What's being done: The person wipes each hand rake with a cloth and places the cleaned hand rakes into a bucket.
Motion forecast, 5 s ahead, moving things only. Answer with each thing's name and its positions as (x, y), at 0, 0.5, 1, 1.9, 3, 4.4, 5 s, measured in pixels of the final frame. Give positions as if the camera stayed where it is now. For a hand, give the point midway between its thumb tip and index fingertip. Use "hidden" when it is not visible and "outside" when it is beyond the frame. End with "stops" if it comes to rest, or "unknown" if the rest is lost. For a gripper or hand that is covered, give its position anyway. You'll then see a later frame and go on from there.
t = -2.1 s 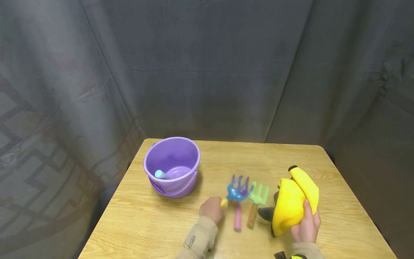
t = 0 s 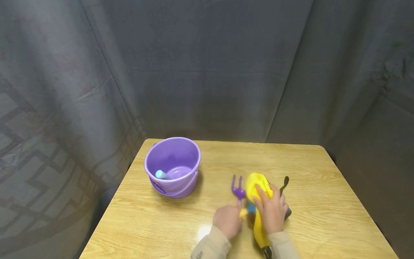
blue toy hand rake with yellow handle: (250, 209) (252, 209) (254, 209) (249, 209) (240, 208) (251, 209) (253, 210)
yellow and dark grey cloth: (263, 204) (265, 205) (268, 208) (287, 205) (256, 200) (265, 204) (269, 207)
left hand: (244, 215) (245, 221) (247, 223) (241, 225) (241, 220) (245, 217) (245, 218)
right hand: (258, 194) (269, 189) (281, 187) (313, 189) (248, 196) (270, 190) (279, 189)

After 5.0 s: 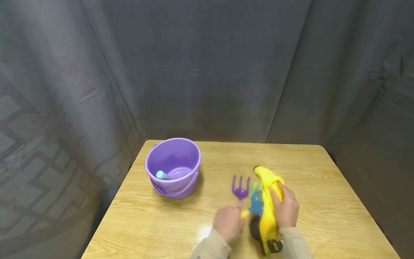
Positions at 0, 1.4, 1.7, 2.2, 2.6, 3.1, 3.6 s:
blue toy hand rake with yellow handle: (253, 209) (248, 206) (246, 204) (237, 206) (240, 207) (249, 208) (251, 208)
yellow and dark grey cloth: (269, 206) (285, 201) (282, 198) (254, 199) (255, 202) (264, 203) (266, 206)
right hand: (279, 188) (302, 186) (293, 185) (244, 199) (246, 199) (262, 195) (273, 193)

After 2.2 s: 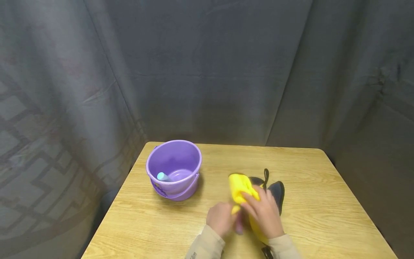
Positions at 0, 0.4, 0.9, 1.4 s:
blue toy hand rake with yellow handle: (237, 208) (240, 209) (249, 210) (251, 211)
yellow and dark grey cloth: (255, 201) (256, 204) (265, 205) (266, 208)
right hand: (245, 201) (246, 201) (263, 197) (273, 195)

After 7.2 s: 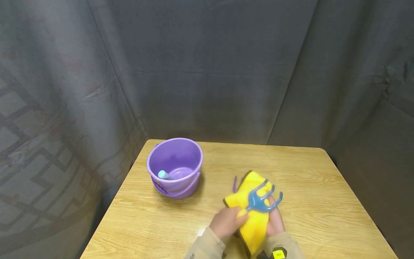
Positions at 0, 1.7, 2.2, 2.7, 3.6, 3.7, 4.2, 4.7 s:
blue toy hand rake with yellow handle: (251, 206) (245, 216) (252, 207) (252, 206) (252, 212) (251, 212) (249, 215) (248, 219)
yellow and dark grey cloth: hidden (291, 203) (273, 209) (253, 216) (264, 216) (265, 216) (278, 208) (283, 204)
left hand: (248, 221) (241, 229) (250, 214) (246, 220) (248, 224) (249, 224) (249, 223) (248, 229)

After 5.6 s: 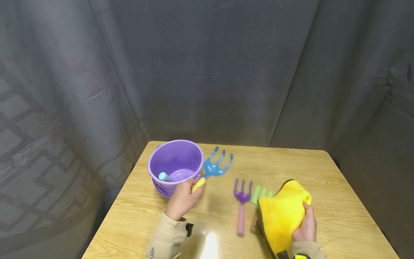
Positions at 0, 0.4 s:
blue toy hand rake with yellow handle: (208, 175) (182, 162)
left hand: (203, 189) (181, 176)

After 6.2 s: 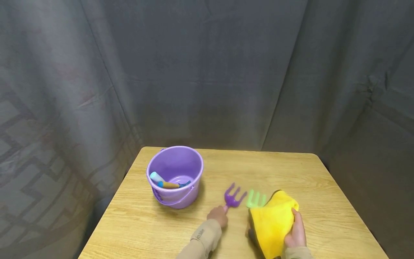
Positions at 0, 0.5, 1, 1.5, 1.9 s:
yellow and dark grey cloth: hidden hidden (278, 208) (270, 200) (259, 187)
purple toy hand rake with pink handle: (226, 208) (220, 202) (228, 201) (235, 203) (238, 204)
left hand: (227, 218) (223, 209) (227, 210) (234, 214) (236, 216)

